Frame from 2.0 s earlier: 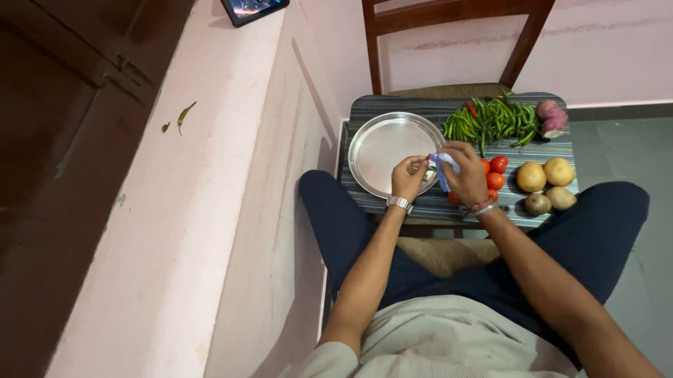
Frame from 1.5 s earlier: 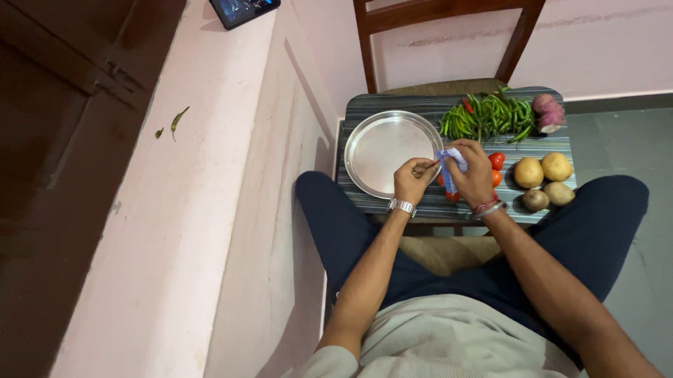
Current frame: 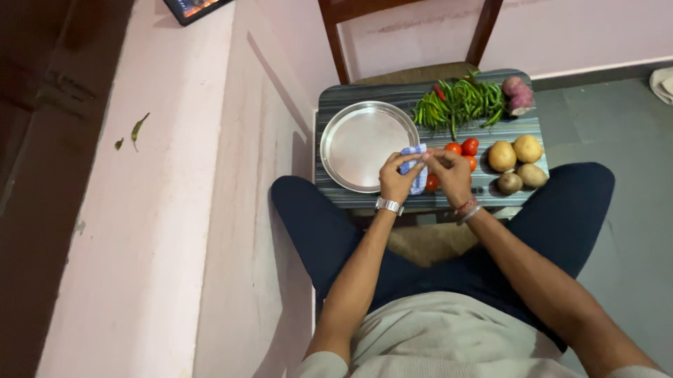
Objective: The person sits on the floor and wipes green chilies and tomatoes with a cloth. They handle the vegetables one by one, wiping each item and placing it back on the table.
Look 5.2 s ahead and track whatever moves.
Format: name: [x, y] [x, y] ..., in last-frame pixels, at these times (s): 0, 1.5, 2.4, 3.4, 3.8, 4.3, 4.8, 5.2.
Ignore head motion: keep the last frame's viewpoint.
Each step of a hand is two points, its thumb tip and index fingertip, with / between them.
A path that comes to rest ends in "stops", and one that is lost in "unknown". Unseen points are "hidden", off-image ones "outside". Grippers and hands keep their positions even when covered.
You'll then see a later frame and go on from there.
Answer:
blue and white checked cloth: [414, 168] [412, 167] [481, 157] [478, 162] [444, 172] [435, 180] [438, 175] [431, 178]
orange-red tomato: hidden [437, 157] [437, 157] [426, 154] [425, 162] [418, 167] stops
small red chili: [425, 156] hidden [386, 184] stops
left hand: [424, 164]/[418, 157] [403, 162]/[398, 149] [431, 162]/[428, 148] [431, 160]/[419, 148] [417, 157]/[426, 160] [404, 155]/[423, 169] [404, 154]/[427, 162] [402, 154]/[418, 174]
right hand: [427, 157]/[425, 152] [452, 113]/[456, 111] [476, 163]/[480, 143] [472, 163]/[474, 150] [443, 177]/[438, 158] [435, 185]/[429, 166] [435, 179]/[434, 162] [433, 186]/[428, 169]

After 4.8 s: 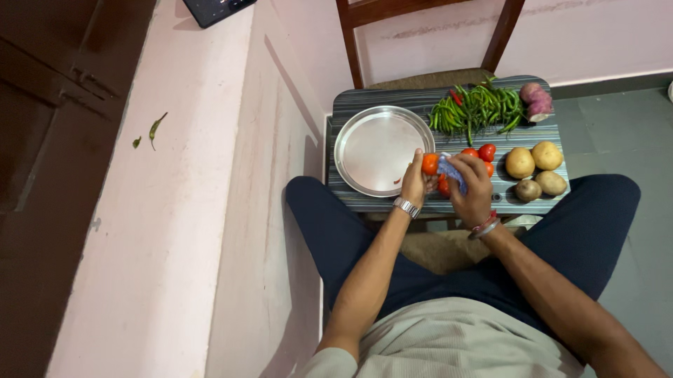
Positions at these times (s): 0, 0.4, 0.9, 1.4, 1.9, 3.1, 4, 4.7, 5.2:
blue and white checked cloth: [451, 172] [444, 175] [448, 177] [438, 187] [439, 185] [445, 182] [437, 188] [436, 187] [451, 176]
left hand: [417, 151]/[440, 160] [415, 151]/[430, 171] [419, 149]/[432, 171] [418, 151]/[439, 163] [416, 154]/[437, 164] [425, 152]/[433, 170] [416, 149]/[434, 162] [418, 149]/[435, 163] [427, 153]/[438, 169]
right hand: [448, 176]/[448, 158] [446, 182]/[441, 166] [447, 183]/[443, 167] [439, 192]/[435, 178] [442, 190]/[437, 173] [442, 188]/[441, 170] [438, 193]/[431, 178] [437, 192]/[431, 177] [450, 181]/[447, 164]

